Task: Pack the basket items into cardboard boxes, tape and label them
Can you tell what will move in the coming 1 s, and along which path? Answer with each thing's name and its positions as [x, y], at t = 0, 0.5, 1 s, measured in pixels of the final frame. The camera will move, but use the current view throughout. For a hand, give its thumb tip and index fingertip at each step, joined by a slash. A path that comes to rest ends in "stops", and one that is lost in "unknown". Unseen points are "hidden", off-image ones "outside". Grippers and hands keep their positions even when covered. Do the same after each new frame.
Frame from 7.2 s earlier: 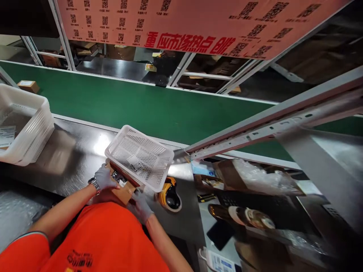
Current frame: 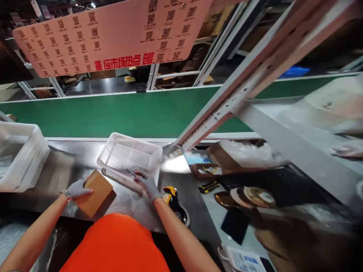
right hand: [135, 178]/[133, 174] [131, 168]/[135, 170] [138, 174]/[140, 172]

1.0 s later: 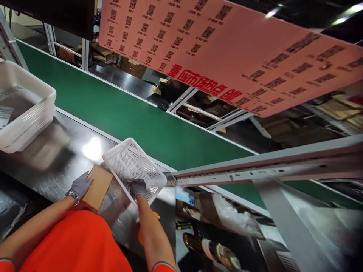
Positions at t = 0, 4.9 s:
white shipping label: [130, 178] [96, 183]
right hand: [131, 183]/[132, 181] [95, 190]/[96, 196]

